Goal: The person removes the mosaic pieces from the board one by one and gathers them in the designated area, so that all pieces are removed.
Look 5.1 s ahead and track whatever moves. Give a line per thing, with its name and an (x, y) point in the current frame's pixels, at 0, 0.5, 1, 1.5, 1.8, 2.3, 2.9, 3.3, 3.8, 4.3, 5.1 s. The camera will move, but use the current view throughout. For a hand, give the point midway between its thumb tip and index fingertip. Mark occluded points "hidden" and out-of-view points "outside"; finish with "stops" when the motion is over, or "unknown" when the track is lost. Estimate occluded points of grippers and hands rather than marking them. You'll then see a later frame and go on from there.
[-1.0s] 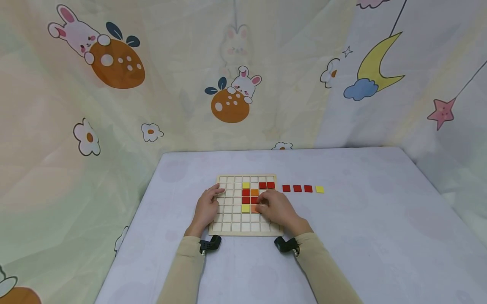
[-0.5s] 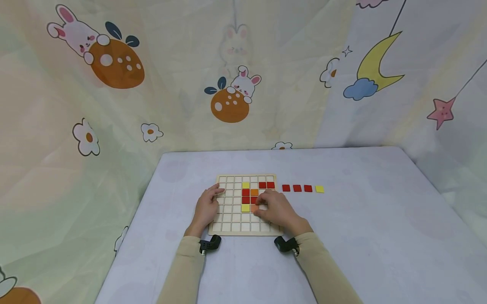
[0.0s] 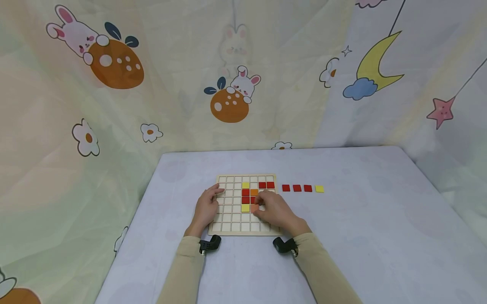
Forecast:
light orange square tile: (254, 208) (254, 208) (258, 206) (273, 200) (280, 198) (288, 197) stops
right hand: (255, 210) (254, 212) (258, 207) (273, 201) (280, 199) (289, 199) (290, 200) (289, 200) (289, 197) (272, 200) (251, 209)

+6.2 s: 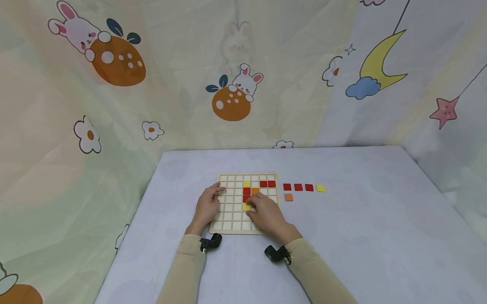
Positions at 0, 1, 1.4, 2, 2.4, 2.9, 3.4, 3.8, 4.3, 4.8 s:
yellow square tile: (247, 207) (248, 206) (255, 201) (271, 194) (282, 192) (290, 191) (297, 190) (299, 192) (300, 195) (301, 197)
right hand: (247, 210) (248, 207) (255, 202) (272, 196) (284, 193) (292, 191) (299, 191) (301, 193) (303, 196) (303, 199)

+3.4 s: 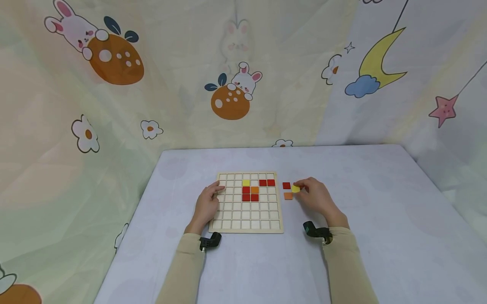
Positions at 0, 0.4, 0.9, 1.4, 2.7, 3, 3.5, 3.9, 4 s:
right hand: (298, 190) (301, 192) (302, 195) (302, 198) (289, 191) (279, 192) (266, 196) (260, 200) (260, 200)

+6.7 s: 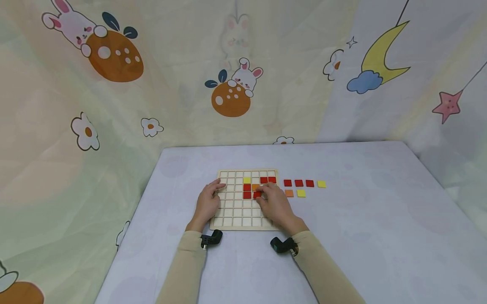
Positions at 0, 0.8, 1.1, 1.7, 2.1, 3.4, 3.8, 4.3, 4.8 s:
red square tile: (257, 195) (274, 188) (284, 184) (300, 184) (308, 185) (312, 193) stops
right hand: (258, 196) (275, 188) (286, 185) (302, 186) (310, 187) (315, 194) (315, 195) (315, 195) (313, 191)

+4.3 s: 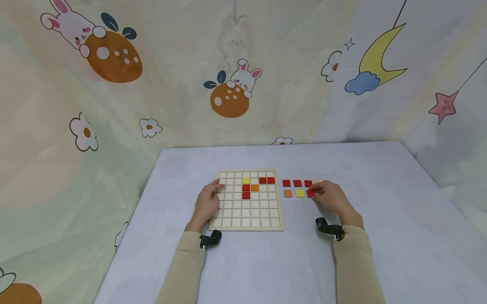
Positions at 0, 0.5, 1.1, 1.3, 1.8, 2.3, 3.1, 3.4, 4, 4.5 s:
right hand: (314, 195) (312, 191) (286, 191) (279, 192) (261, 196) (251, 200) (248, 197) stops

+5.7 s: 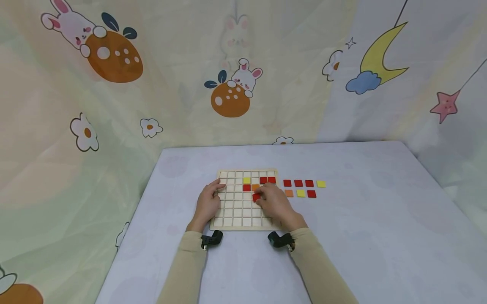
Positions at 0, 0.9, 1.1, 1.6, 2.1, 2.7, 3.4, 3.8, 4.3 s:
red square tile: (256, 198) (278, 189) (281, 187) (292, 184) (299, 184) (309, 185) (324, 190) stops
right hand: (257, 198) (278, 190) (281, 188) (293, 186) (301, 185) (311, 187) (327, 191) (327, 193) (325, 195)

